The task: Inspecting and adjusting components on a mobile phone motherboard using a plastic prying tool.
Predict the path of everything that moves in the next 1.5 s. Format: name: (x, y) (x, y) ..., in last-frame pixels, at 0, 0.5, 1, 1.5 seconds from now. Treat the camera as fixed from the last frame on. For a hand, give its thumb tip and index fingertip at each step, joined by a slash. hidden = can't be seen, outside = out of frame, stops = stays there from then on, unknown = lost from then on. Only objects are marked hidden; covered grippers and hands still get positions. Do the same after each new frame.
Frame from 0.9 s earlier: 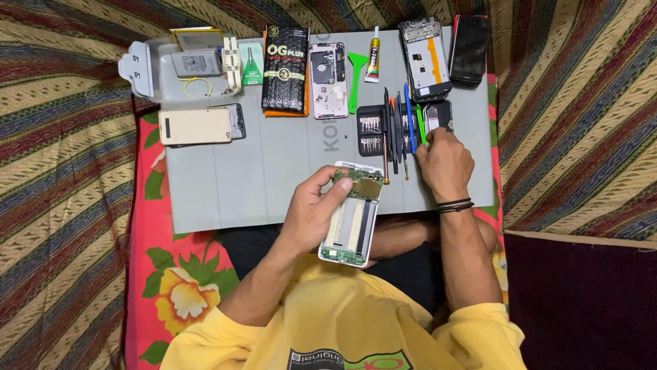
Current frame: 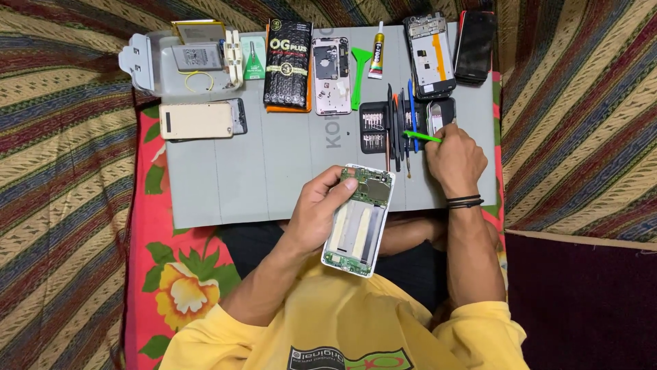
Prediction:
opened white phone with exposed motherboard: (357, 220) (363, 213) (360, 207) (359, 207)
thin green plastic prying tool: (426, 138) (473, 157) (407, 224) (396, 219)
right hand: (441, 144)/(439, 142) (458, 150)/(464, 137) (386, 203)/(394, 199) (382, 199)/(380, 195)

